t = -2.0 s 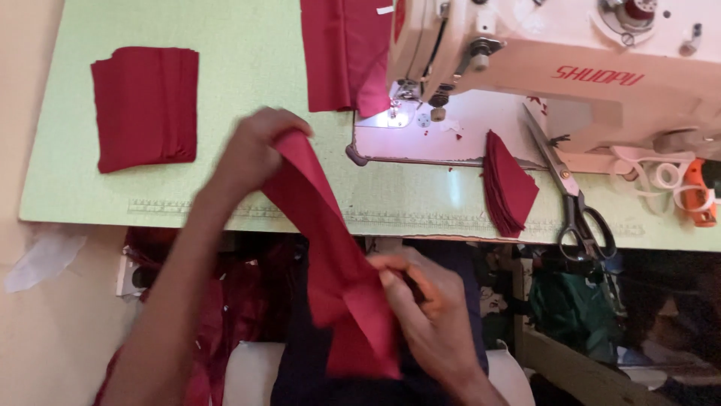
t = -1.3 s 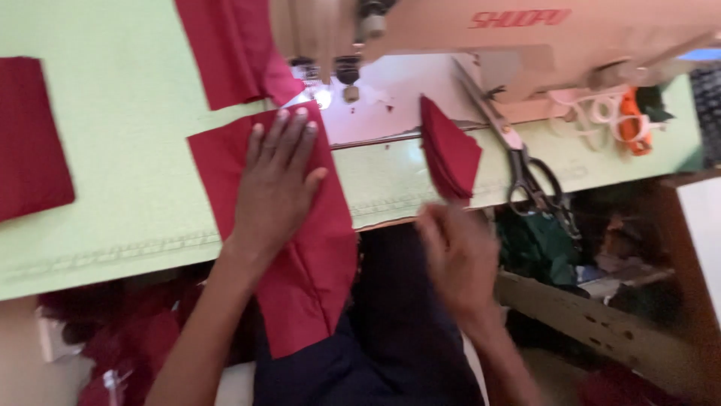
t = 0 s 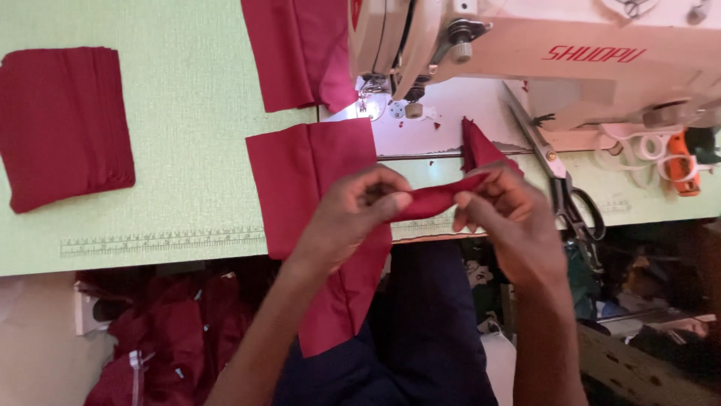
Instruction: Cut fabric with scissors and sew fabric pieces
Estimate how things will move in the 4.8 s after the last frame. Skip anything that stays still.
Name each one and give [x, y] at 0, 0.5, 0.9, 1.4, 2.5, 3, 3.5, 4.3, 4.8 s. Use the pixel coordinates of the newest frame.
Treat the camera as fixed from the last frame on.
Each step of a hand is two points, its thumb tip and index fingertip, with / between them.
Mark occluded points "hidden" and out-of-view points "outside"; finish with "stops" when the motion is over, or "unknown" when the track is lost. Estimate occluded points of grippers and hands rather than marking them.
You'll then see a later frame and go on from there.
long red fabric panel: [319, 226] [322, 224] [322, 221] [320, 221] [317, 212] [311, 204] [307, 182] [311, 143] [306, 136]
triangular red fabric piece: [437, 197] [356, 155] [357, 151] [357, 154] [347, 132] [344, 127] [340, 94] [334, 43] [333, 38]
left hand: [410, 198]/[413, 187] [357, 122]/[358, 104] [365, 122]/[358, 102] [370, 137]/[361, 129] [371, 150]/[366, 118] [371, 159]/[368, 131] [353, 154]/[361, 138] [352, 112]/[352, 66] [362, 158]/[365, 139]
right hand: [455, 199]/[460, 188] [374, 190]/[374, 168] [373, 190]/[368, 180] [371, 184]/[369, 180] [491, 116]/[488, 111] [583, 141]/[580, 146] [351, 263]/[349, 225] [426, 106]/[424, 99] [392, 138]/[402, 143]

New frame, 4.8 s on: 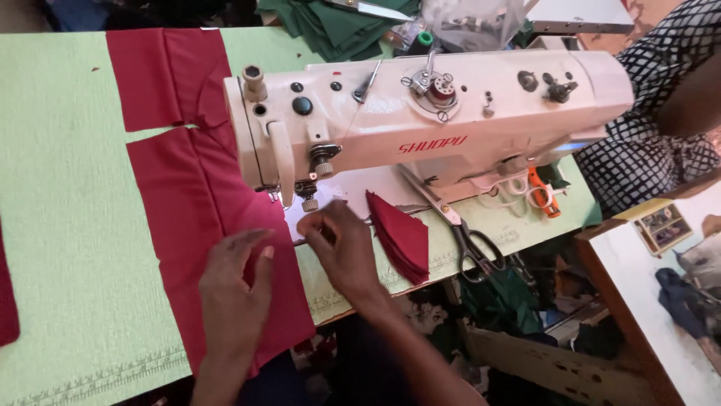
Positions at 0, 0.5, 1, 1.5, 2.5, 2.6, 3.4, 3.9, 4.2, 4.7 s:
long red fabric panel: [216, 248] [216, 248] [216, 248] [216, 248] [211, 231] [215, 229] [215, 210] [207, 210] [207, 210] [199, 221]
small white label: [304, 223] [305, 249] [283, 257] [269, 255] [257, 225] [262, 221] [246, 204] [235, 192] stops
triangular red fabric piece: hidden hidden hidden hidden hidden hidden [389, 232] [329, 295] [263, 304] [269, 271]
left hand: [274, 250]/[273, 232] [301, 250]/[302, 237] [287, 244]/[290, 247] [275, 250]/[270, 248] [264, 252]/[274, 228] [266, 251]/[274, 224] [298, 265]/[301, 256] [328, 271]/[343, 271] [265, 257]/[263, 252] [275, 235]/[265, 220]
right hand: [299, 226]/[310, 228] [316, 248]/[315, 244] [301, 253]/[304, 242] [300, 248]/[294, 247] [291, 227]/[279, 219] [294, 224]/[280, 218] [391, 235]/[399, 233] [346, 291]/[359, 263] [287, 306]/[288, 306] [295, 280]/[298, 292]

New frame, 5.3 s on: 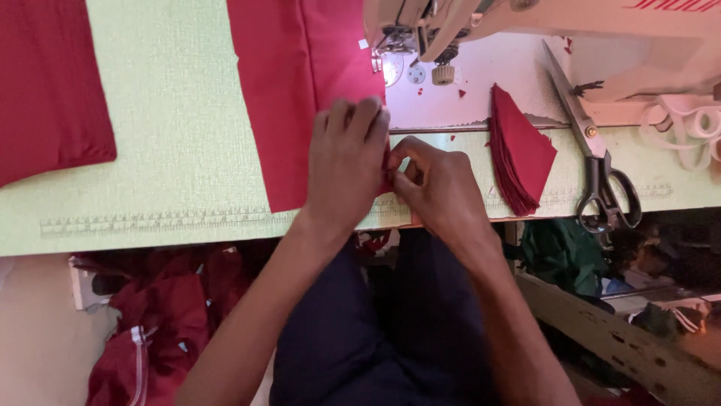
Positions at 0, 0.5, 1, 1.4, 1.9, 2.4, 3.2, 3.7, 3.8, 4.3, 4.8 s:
long red fabric panel: [310, 62] [308, 56] [304, 38] [302, 19] outside outside [300, 11] stops
triangular red fabric piece: [372, 158] [373, 150] [369, 123] [368, 106] [362, 75] [352, 37] [348, 47] stops
long red fabric panel: hidden hidden hidden hidden hidden hidden [8, 96] [156, 174] [194, 167] [269, 223] [275, 263]
left hand: [394, 131]/[384, 118] [391, 147]/[384, 113] [385, 129]/[381, 94] [385, 118]/[382, 90] [370, 117]/[374, 112] [351, 79]/[362, 78] [8, 112]/[12, 112] [258, 162]/[255, 165] [297, 174]/[289, 169] [319, 196]/[325, 177] [243, 205]/[287, 191]
right hand: [399, 172]/[391, 164] [395, 108]/[387, 98] [398, 94]/[388, 72] [418, 114]/[406, 95] [453, 118]/[447, 109] [609, 138]/[612, 119] [395, 176]/[395, 176] [294, 211]/[302, 153] [303, 171]/[307, 152] [382, 194]/[388, 191] [409, 349]/[416, 366]

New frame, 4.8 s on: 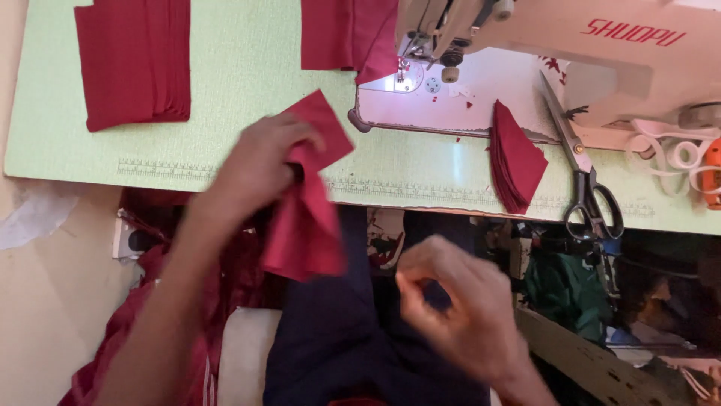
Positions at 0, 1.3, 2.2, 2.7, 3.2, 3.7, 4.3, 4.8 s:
long red fabric panel: [306, 189] [363, 191] [359, 146] [359, 146] [354, 156] [360, 149] [360, 158] [359, 143]
triangular red fabric piece: hidden hidden [475, 173] [406, 138] [389, 131] [392, 110] [398, 116] [399, 101]
left hand: [283, 159]/[320, 153] [379, 82]/[390, 75] [460, 164]/[460, 153] [397, 143]/[402, 127] [392, 106]/[388, 108] [392, 88]/[388, 88] [402, 137]/[404, 101] [403, 127]/[405, 90]
right hand: [403, 266]/[407, 276] [394, 263]/[389, 253] [496, 169]/[502, 162] [413, 146]/[422, 144] [398, 174]/[400, 170] [412, 142]/[407, 136] [423, 132]/[417, 134] [424, 100]/[409, 81]

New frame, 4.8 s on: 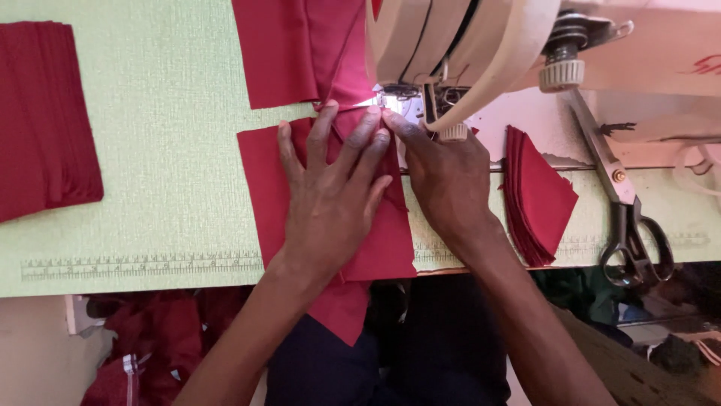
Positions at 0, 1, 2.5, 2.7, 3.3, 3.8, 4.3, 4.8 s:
long red fabric panel: [332, 214] [315, 221] [312, 141] [314, 146] [318, 139] [312, 139] [303, 143] [306, 124]
triangular red fabric piece: [377, 152] [356, 128] [347, 11] stops
small white label: hidden hidden hidden [481, 132] [434, 186] [397, 145] [382, 135] [378, 111]
left hand: [388, 177]/[384, 132] [374, 171]/[381, 144] [380, 182]/[380, 154] [405, 190]/[408, 168] [426, 179]/[429, 175] [369, 163]/[375, 153] [376, 177]/[381, 147] [368, 151]/[380, 122]
right hand: [411, 135]/[389, 116] [607, 196]/[599, 184] [472, 119]/[481, 122] [482, 128]/[490, 130] [435, 195]/[439, 182] [418, 147]/[412, 151] [395, 133]/[400, 137] [405, 146]/[394, 123]

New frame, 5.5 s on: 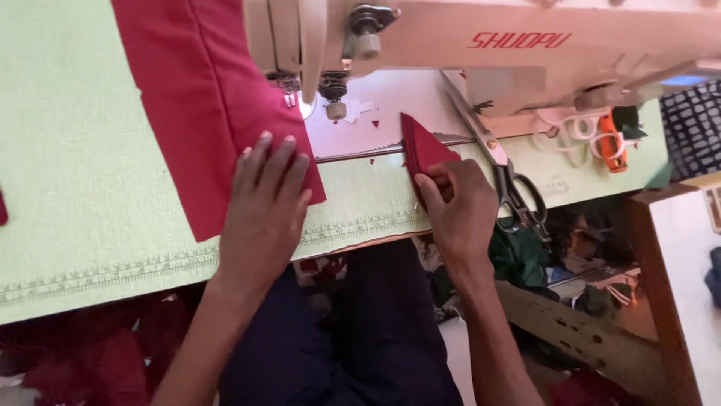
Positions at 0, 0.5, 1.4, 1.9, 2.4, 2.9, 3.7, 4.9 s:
long red fabric panel: [220, 85] [219, 86] [209, 107] [204, 90] [205, 76] [199, 60] [200, 52] [188, 26]
small white label: [273, 85] [262, 65] [262, 65] [262, 65] [262, 65] [262, 65] [262, 65] hidden
triangular red fabric piece: [430, 158] [375, 211] [296, 181] [295, 170] [292, 152] [284, 141] [288, 142] [251, 59]
left hand: [310, 188]/[306, 163] [368, 178]/[390, 175] [294, 138]/[283, 108] [304, 162]/[299, 137] [299, 163]/[292, 126] [295, 151]/[289, 117] [292, 149]/[289, 118] [267, 114]/[280, 99]
right hand: [421, 178]/[432, 175] [375, 214]/[389, 195] [322, 187]/[324, 196] [320, 173]/[319, 164] [319, 137]/[303, 115] [321, 111]/[318, 100] [322, 134]/[302, 101] [533, 129]/[528, 166]

